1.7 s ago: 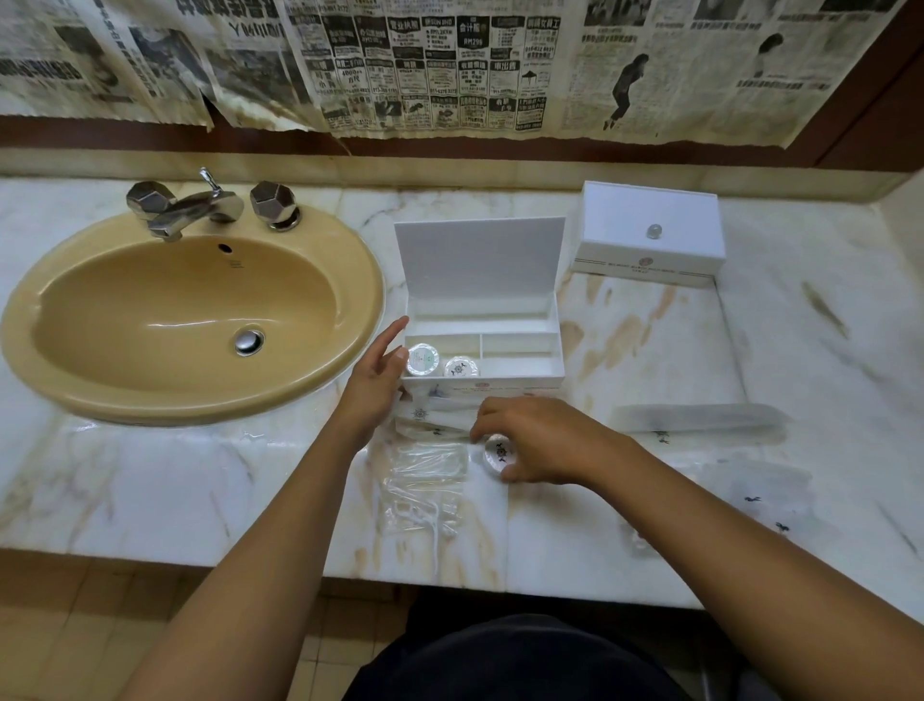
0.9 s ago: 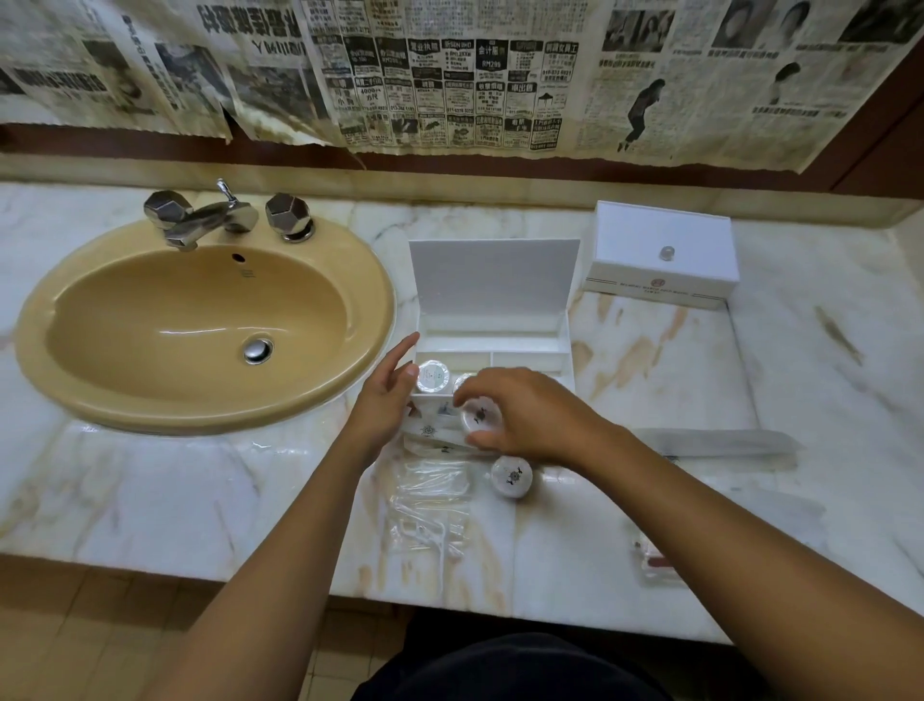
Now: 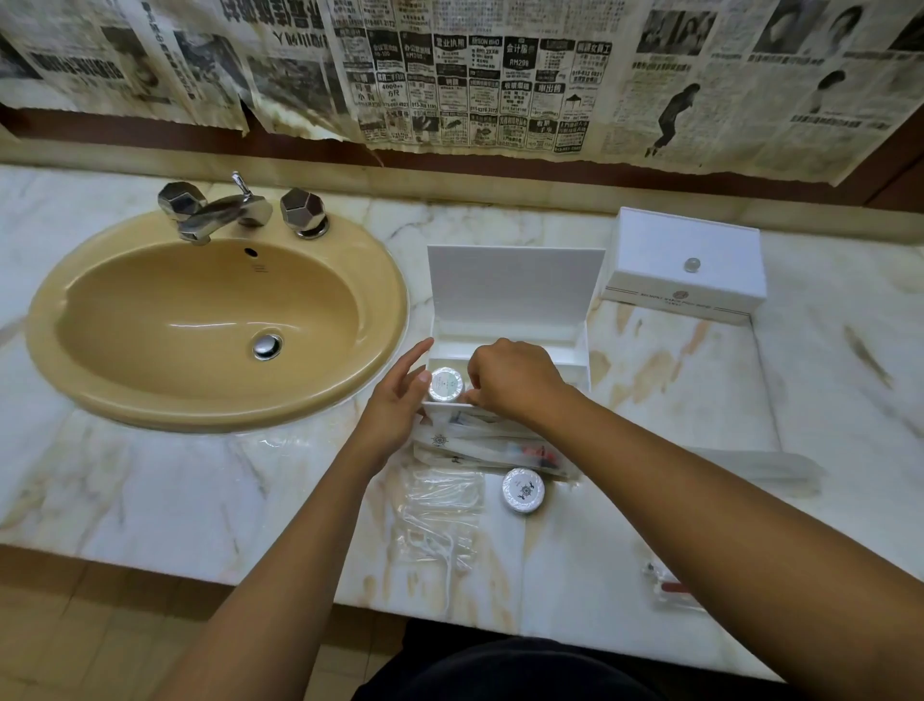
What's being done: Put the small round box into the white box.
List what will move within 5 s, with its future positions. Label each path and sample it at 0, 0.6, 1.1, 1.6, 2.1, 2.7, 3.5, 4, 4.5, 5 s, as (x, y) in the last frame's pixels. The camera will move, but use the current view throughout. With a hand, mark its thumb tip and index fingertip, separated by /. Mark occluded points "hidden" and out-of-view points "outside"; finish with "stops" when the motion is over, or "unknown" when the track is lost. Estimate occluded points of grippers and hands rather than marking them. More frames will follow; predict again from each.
small round white box: (523, 489) (523, 489) (523, 489) (523, 489) (512, 491) (482, 380) (477, 391) stops
small round white box: hidden hidden hidden hidden hidden (523, 491) (523, 491) (523, 491) (515, 494) (497, 484)
right hand: (461, 387)/(482, 385) (492, 379)/(485, 389) (495, 429)/(472, 414) (517, 502)/(484, 480) (509, 505)/(476, 479) (469, 387)/(473, 368) (483, 380)/(491, 383) (479, 427)/(465, 415) (516, 497)/(486, 482) (492, 497)/(468, 471)

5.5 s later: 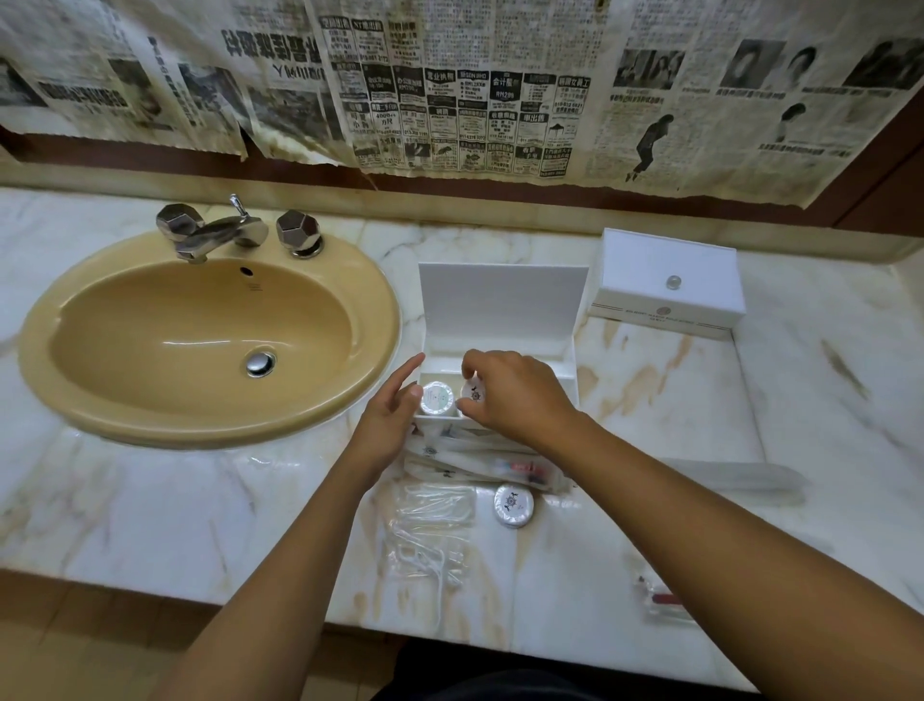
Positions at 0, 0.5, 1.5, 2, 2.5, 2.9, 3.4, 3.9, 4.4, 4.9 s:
small round white box: (513, 503) (513, 503) (513, 503) (500, 496) (489, 489) (480, 484) (474, 387) (468, 400) (470, 403) (475, 404)
right hand: (459, 394)/(467, 375) (457, 396)/(470, 390) (507, 497)/(473, 494) (509, 493)/(473, 488) (522, 507)/(494, 510) (472, 500)/(449, 473) (459, 395)/(465, 372) (483, 389)/(464, 384) (489, 398)/(471, 397) (478, 461)/(460, 449)

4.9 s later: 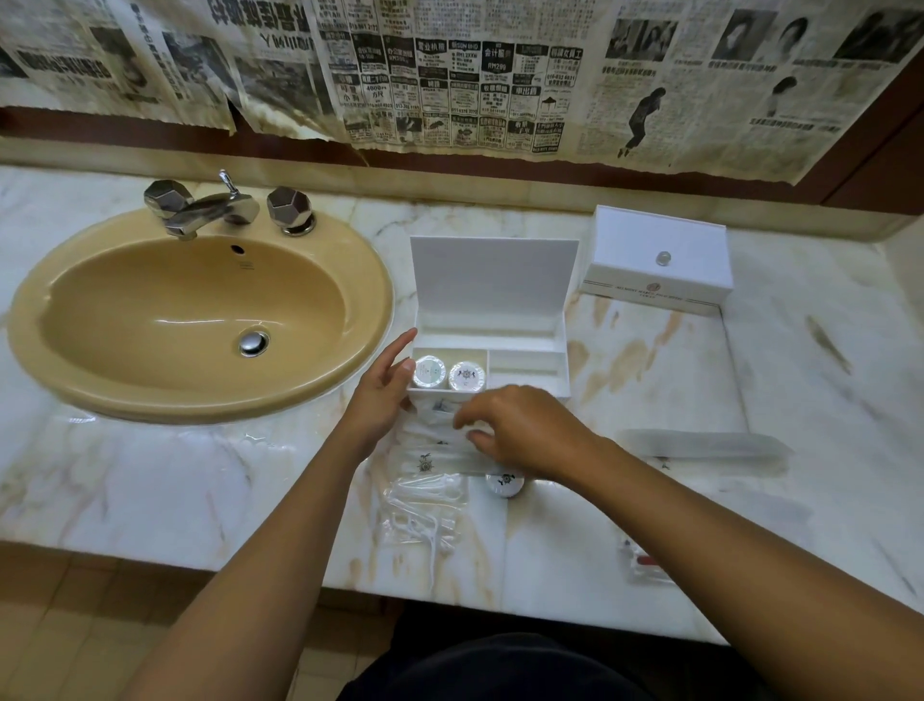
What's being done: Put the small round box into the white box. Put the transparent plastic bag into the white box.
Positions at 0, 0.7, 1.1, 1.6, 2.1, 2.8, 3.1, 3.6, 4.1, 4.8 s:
small round white box: (504, 481) hidden hidden (472, 449) (470, 364) (462, 375) stops
transparent plastic toothbrush bag: hidden hidden hidden hidden hidden hidden hidden (452, 426) (462, 424) (477, 335)
right hand: (470, 432)/(452, 421) (508, 483)/(473, 481) (511, 479)/(478, 483) (480, 455)/(463, 434) (454, 371)/(460, 359) (467, 374)/(460, 371) (458, 426)/(451, 416) (496, 467)/(480, 463) (491, 436)/(468, 436) (508, 325)/(493, 326)

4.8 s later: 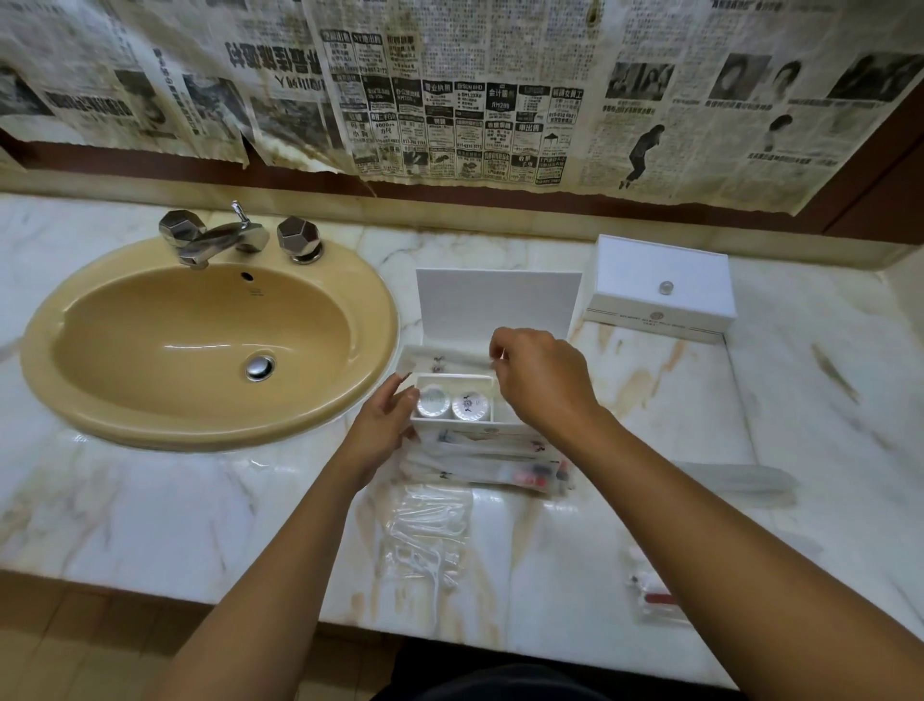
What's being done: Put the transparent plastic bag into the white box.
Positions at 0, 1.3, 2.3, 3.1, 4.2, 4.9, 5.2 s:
transparent plastic toothbrush bag: (479, 449) (479, 449) (480, 443) (478, 365) (477, 369) (491, 367) (491, 367)
right hand: (511, 354)/(496, 354) (471, 359)/(493, 385) (516, 448)/(500, 449) (475, 365)/(481, 370) (461, 356)/(500, 384) (454, 400)/(451, 379) (470, 472)/(461, 443)

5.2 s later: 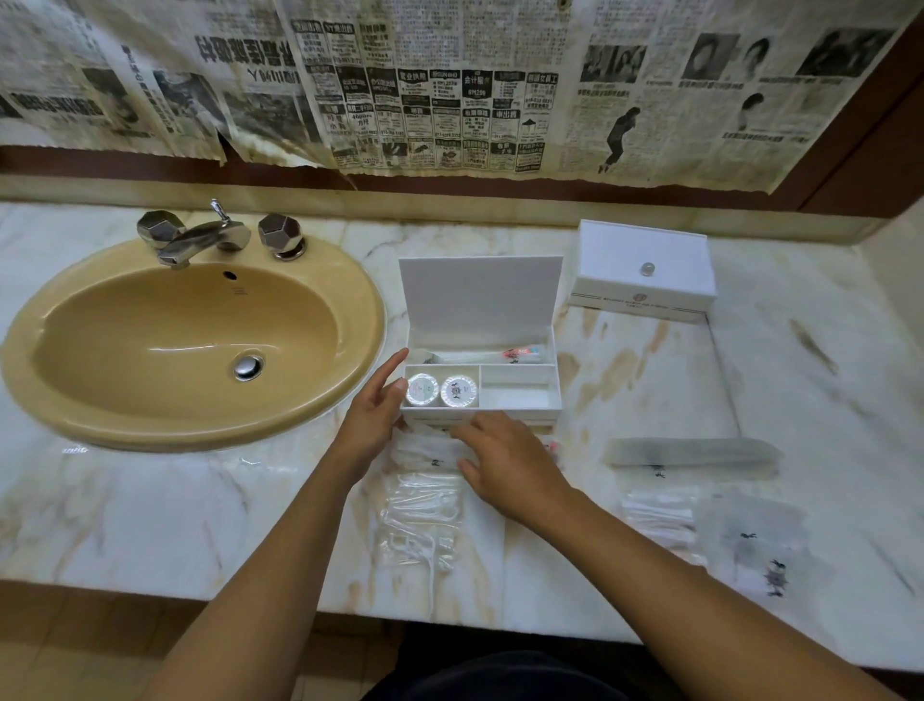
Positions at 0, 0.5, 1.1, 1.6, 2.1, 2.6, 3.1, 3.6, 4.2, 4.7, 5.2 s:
transparent plastic toothbrush bag: (453, 444) (462, 449) (467, 403) (476, 354) (470, 355) (479, 353) (479, 356) (479, 356) (479, 356) hidden hidden
transparent plastic toothbrush bag: hidden hidden hidden (474, 435) (474, 435) (474, 435) (474, 435) (474, 435) (471, 444) (461, 342) (464, 336)
right hand: (462, 459)/(452, 432) (490, 450)/(464, 441) (491, 401)/(485, 403) (498, 334)/(481, 331) (494, 349)/(481, 347) (414, 362)/(432, 363) (436, 360)/(440, 342) (478, 450)/(470, 440) (507, 445)/(472, 435) (474, 347)/(455, 337) (493, 338)/(476, 344)

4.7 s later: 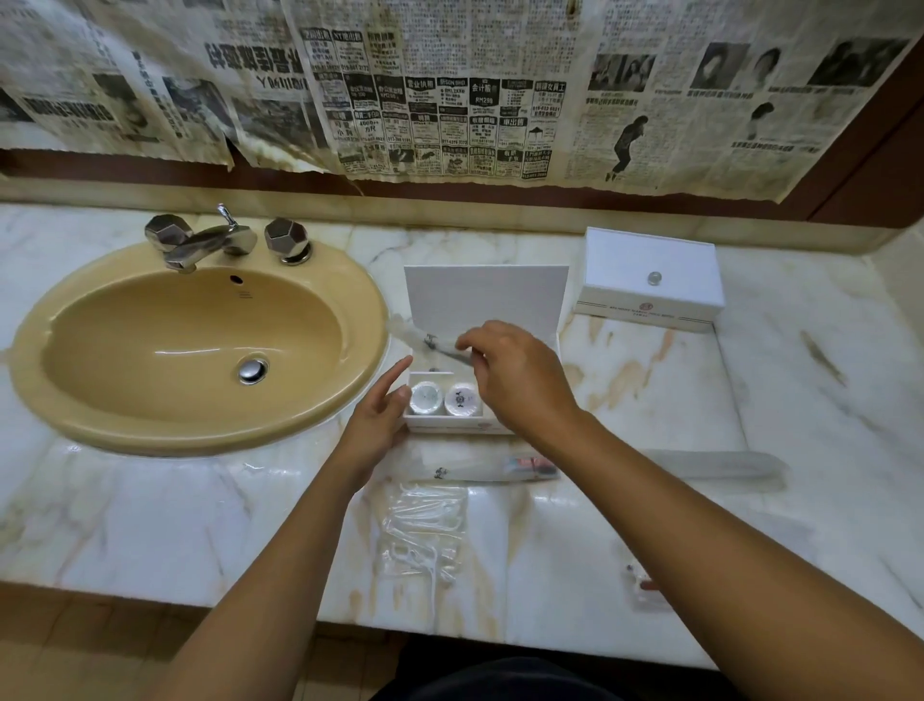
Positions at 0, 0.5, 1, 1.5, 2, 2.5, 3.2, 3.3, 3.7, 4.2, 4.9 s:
transparent plastic toothbrush bag: (476, 470) (476, 470) (476, 470) (476, 470) (476, 470) (476, 470) (459, 441) (459, 436) (458, 331) (468, 352) (474, 358)
right hand: (478, 355)/(458, 344) (497, 345)/(479, 350) (472, 353)/(474, 362) (458, 386)/(501, 376) (462, 386)/(479, 356) (475, 477)/(454, 456) (473, 441)/(454, 443) (468, 427)/(453, 432) (468, 340)/(458, 336) (495, 351)/(478, 356) (463, 357)/(488, 359)

